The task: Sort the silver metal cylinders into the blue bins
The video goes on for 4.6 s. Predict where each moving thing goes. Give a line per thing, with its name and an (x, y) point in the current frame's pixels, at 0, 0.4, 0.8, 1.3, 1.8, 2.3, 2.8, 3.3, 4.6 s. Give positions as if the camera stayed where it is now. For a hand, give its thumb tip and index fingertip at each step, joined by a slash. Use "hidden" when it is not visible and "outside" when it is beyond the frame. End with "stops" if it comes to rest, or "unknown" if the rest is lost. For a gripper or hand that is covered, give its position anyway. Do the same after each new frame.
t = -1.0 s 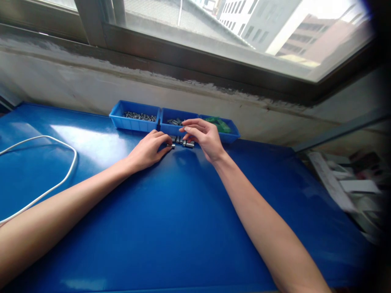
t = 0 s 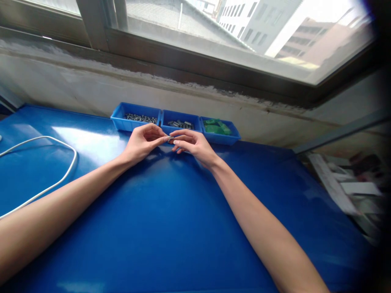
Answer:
silver metal cylinder: (170, 139) (183, 124) (187, 124) hidden hidden hidden hidden hidden hidden
silver metal cylinder: hidden (173, 141) (173, 141) (169, 145) (166, 136) (169, 138) (182, 128) hidden hidden
left hand: (172, 140)/(164, 136) (171, 140)/(172, 136) (171, 146)/(174, 140) (169, 146)/(170, 146) (169, 132)/(166, 134) (172, 140)/(164, 131) (172, 140)/(172, 134) (171, 148)/(177, 141) (173, 141)/(165, 128)
right hand: (173, 143)/(170, 136) (187, 126)/(184, 122) (190, 125)/(189, 119) (187, 126)/(186, 123) (181, 134)/(179, 129) (174, 141)/(170, 137) (186, 129)/(183, 125) (190, 129)/(188, 119) (173, 144)/(169, 136)

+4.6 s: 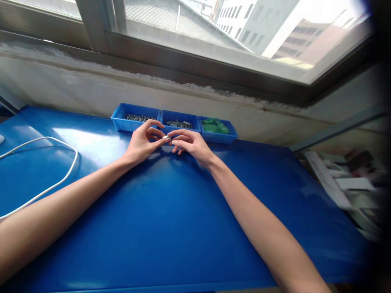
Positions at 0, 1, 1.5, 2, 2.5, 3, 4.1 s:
silver metal cylinder: (166, 138) (184, 128) hidden hidden hidden hidden hidden
silver metal cylinder: hidden hidden hidden hidden (181, 149) (176, 146) (178, 137)
left hand: (172, 140)/(164, 127) (173, 138)/(171, 141) (173, 141)/(172, 142) (164, 141)/(177, 135) (163, 147)/(176, 141) (170, 151)/(175, 143) (173, 146)/(174, 143)
right hand: (172, 142)/(168, 135) (186, 130)/(183, 122) (182, 151)/(182, 140) (181, 154)/(173, 144) (180, 151)/(175, 144) (179, 150)/(176, 146) (180, 132)/(178, 127)

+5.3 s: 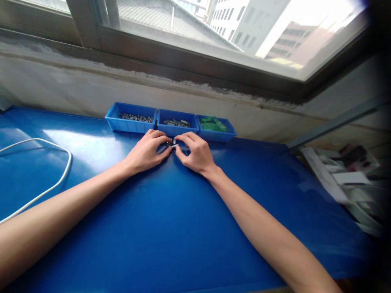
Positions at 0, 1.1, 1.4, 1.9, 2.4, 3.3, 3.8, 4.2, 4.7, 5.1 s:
silver metal cylinder: (174, 146) (177, 135) (184, 121) hidden hidden hidden hidden hidden hidden hidden
silver metal cylinder: hidden hidden hidden (168, 148) (167, 146) (180, 133) (179, 131) (184, 117) hidden hidden
silver metal cylinder: hidden hidden hidden hidden hidden hidden hidden (160, 142) (162, 132) (168, 136)
left hand: (170, 148)/(172, 143) (170, 147)/(172, 142) (171, 147)/(172, 142) (165, 140)/(169, 138) (159, 137)/(164, 136) (160, 138)/(165, 137) (161, 138)/(165, 137) (163, 143)/(166, 139) (161, 132)/(164, 131) (170, 137)/(165, 135)
right hand: (178, 146)/(172, 140) (181, 133)/(179, 132) (185, 122)/(188, 119) (179, 132)/(178, 127) (169, 151)/(166, 146) (182, 136)/(185, 131) (183, 133)/(184, 129) (187, 127)/(189, 114) (179, 132)/(179, 126) (172, 141)/(174, 130)

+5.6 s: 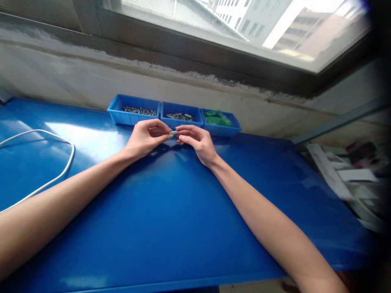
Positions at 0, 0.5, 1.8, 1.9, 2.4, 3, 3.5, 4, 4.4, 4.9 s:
silver metal cylinder: (173, 133) (183, 125) hidden hidden hidden hidden hidden hidden hidden hidden
silver metal cylinder: hidden hidden (165, 133) (165, 132) (168, 131) (172, 135) (186, 121) hidden hidden hidden
silver metal cylinder: (177, 134) (177, 134) (177, 134) (177, 134) (177, 134) (177, 134) (177, 134) (173, 135) (171, 136) (165, 129)
left hand: (177, 137)/(169, 133) (176, 136)/(174, 129) (169, 129)/(172, 120) (170, 130)/(171, 119) (174, 135)/(166, 113) (176, 139)/(169, 114) (173, 135)/(178, 131) (176, 144)/(179, 140) (171, 137)/(175, 133) (168, 125)/(169, 120)
right hand: (179, 138)/(177, 129) (192, 128)/(186, 122) (187, 132)/(183, 125) (186, 132)/(183, 125) (179, 139)/(176, 127) (175, 144)/(169, 133) (196, 132)/(190, 119) (191, 132)/(188, 110) (190, 134)/(186, 118) (188, 133)/(185, 122)

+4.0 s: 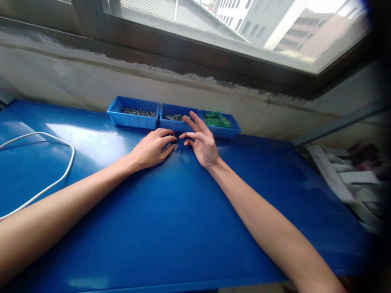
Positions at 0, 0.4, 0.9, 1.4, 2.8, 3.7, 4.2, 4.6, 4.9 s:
silver metal cylinder: (172, 137) (169, 138) (164, 131) (170, 131) hidden hidden hidden hidden hidden
left hand: (175, 146)/(179, 141) (170, 138)/(174, 135) (167, 127)/(168, 121) (173, 134)/(169, 122) (170, 137)/(163, 139) (166, 147)/(158, 151) (172, 144)/(164, 149) (171, 144)/(172, 144) (170, 144)/(171, 143)
right hand: (190, 134)/(188, 112) (189, 135)/(186, 120) (187, 135)/(184, 123) (177, 143)/(173, 132) (184, 131)/(194, 142) (175, 146)/(182, 155) stops

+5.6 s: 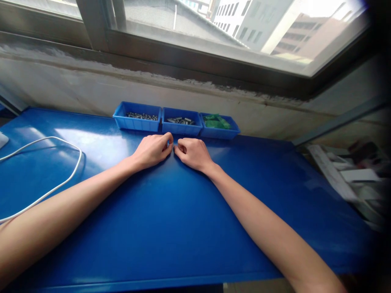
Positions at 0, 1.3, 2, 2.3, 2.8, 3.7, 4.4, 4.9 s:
blue plastic bin of metal cylinders: (181, 121) (181, 121) (183, 121) (183, 121) (182, 121) (181, 124) (179, 125) (176, 128)
left hand: (172, 145)/(171, 144) (172, 143)/(176, 136) (170, 142)/(179, 128) (173, 141)/(178, 131) (171, 138)/(176, 133) (170, 139)/(173, 134) (186, 146)/(196, 140) (188, 145)/(194, 139)
right hand: (176, 147)/(182, 153) (188, 138)/(186, 123) (190, 135)/(187, 131) (189, 135)/(187, 135) (188, 138)/(184, 134) (199, 119)/(192, 111) (201, 121)/(190, 113) (200, 124)/(188, 115)

